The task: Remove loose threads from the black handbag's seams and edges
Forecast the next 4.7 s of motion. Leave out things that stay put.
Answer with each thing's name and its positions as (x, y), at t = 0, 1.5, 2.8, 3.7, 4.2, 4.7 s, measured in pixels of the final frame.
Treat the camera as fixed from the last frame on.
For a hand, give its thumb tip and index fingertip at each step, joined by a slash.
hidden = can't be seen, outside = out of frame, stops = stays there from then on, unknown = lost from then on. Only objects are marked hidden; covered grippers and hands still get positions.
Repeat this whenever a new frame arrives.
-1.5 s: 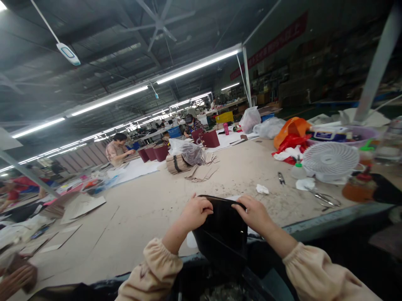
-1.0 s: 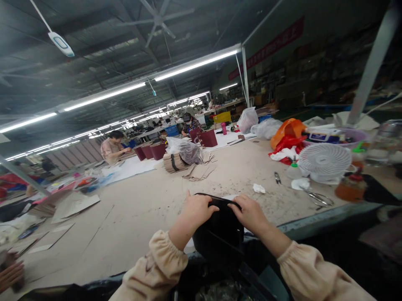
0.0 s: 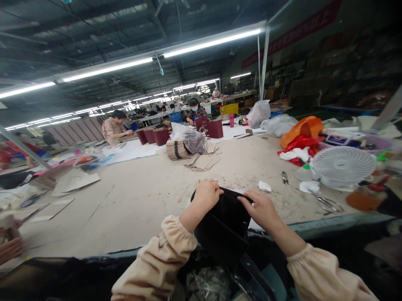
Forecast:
black handbag: (221, 229) (221, 228) (232, 228) (228, 229) (229, 229) (228, 232)
left hand: (222, 191)/(219, 194) (221, 190)/(217, 193) (233, 191)/(229, 194) (225, 190)/(222, 190) stops
right hand: (240, 197)/(241, 200) (230, 197)/(230, 194) (254, 199)/(258, 210) (235, 193)/(239, 198) (234, 194)/(240, 199) (228, 192)/(236, 200)

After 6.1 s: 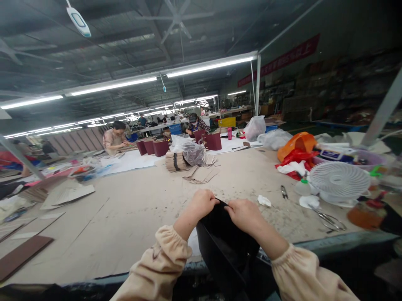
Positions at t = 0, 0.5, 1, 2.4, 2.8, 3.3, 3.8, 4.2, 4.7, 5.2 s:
left hand: (218, 200)/(215, 202) (218, 202)/(214, 205) (218, 200)/(215, 203) (218, 200)/(214, 203) (216, 199)/(213, 203) (211, 195)/(211, 195) (222, 203)/(218, 197) (218, 196)/(216, 198) stops
right hand: (227, 206)/(230, 211) (227, 207)/(230, 210) (227, 206)/(230, 210) (245, 214)/(245, 222) (218, 202)/(223, 206) (224, 203)/(229, 207) (228, 202)/(231, 206) (227, 202)/(231, 207) (227, 201)/(232, 209) (226, 202)/(233, 210)

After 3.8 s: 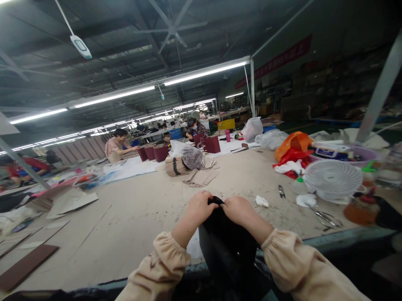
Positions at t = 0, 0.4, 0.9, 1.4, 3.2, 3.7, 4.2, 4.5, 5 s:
black handbag: (227, 247) (226, 242) (225, 244) (225, 245) (219, 241) (239, 226) (240, 209) (243, 204) (234, 196)
left hand: (216, 206)/(213, 200) (213, 199)/(211, 201) stops
right hand: (222, 204)/(226, 208) (221, 204)/(226, 209) (222, 203)/(227, 210) (221, 204)/(228, 212) (220, 203)/(220, 202) (245, 193)/(244, 194) (244, 191)/(246, 199) (242, 179)/(246, 185) (236, 179)/(239, 184)

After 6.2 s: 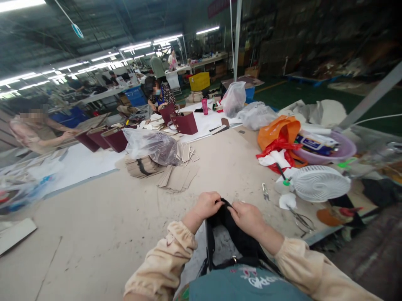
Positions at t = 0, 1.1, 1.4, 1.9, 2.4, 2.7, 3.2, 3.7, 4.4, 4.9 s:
right hand: (231, 208)/(235, 213) (230, 208)/(237, 213) (230, 204)/(231, 204) (232, 202)/(236, 208) (233, 202)/(235, 207) (232, 206)/(235, 209) (231, 203)/(229, 204) (230, 201)/(231, 203) (230, 203)/(230, 203) (229, 202)/(225, 200)

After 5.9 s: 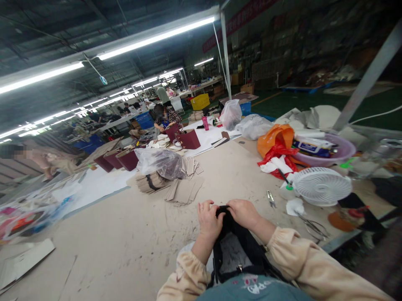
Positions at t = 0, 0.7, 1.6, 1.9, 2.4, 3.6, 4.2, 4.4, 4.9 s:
left hand: (222, 214)/(220, 210) (222, 215)/(223, 211) (220, 209)/(220, 210) (220, 208)/(221, 210) (220, 208)/(221, 211) (219, 208)/(220, 209) (217, 217)/(210, 206) (216, 217)/(213, 207) (217, 216)/(216, 216)
right hand: (230, 207)/(228, 208) (231, 207)/(229, 209) (229, 207)/(228, 208) (229, 207)/(229, 209) (229, 208)/(227, 206) (225, 206)/(226, 207) (228, 205)/(227, 206) (228, 210)/(219, 200) (219, 210)/(218, 211)

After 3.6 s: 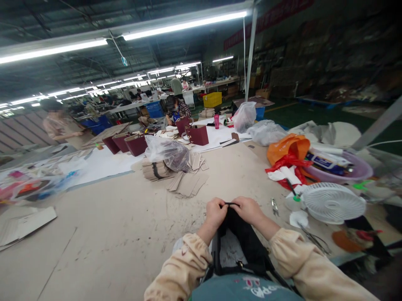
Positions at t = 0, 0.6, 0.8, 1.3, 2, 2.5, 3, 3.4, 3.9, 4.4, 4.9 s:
left hand: (225, 205)/(226, 207) (222, 214)/(217, 202) (221, 214)/(219, 204) (223, 213)/(221, 213) (218, 211)/(217, 214) (218, 211)/(216, 214) (217, 206)/(215, 210) stops
right hand: (232, 204)/(231, 206) (235, 205)/(233, 206) (234, 209)/(227, 198) (226, 208)/(225, 209) (222, 205)/(223, 206) (222, 205)/(223, 206) (226, 207)/(221, 198) (225, 204)/(221, 202) (228, 207)/(222, 197) (230, 206)/(224, 204) (229, 205)/(224, 204)

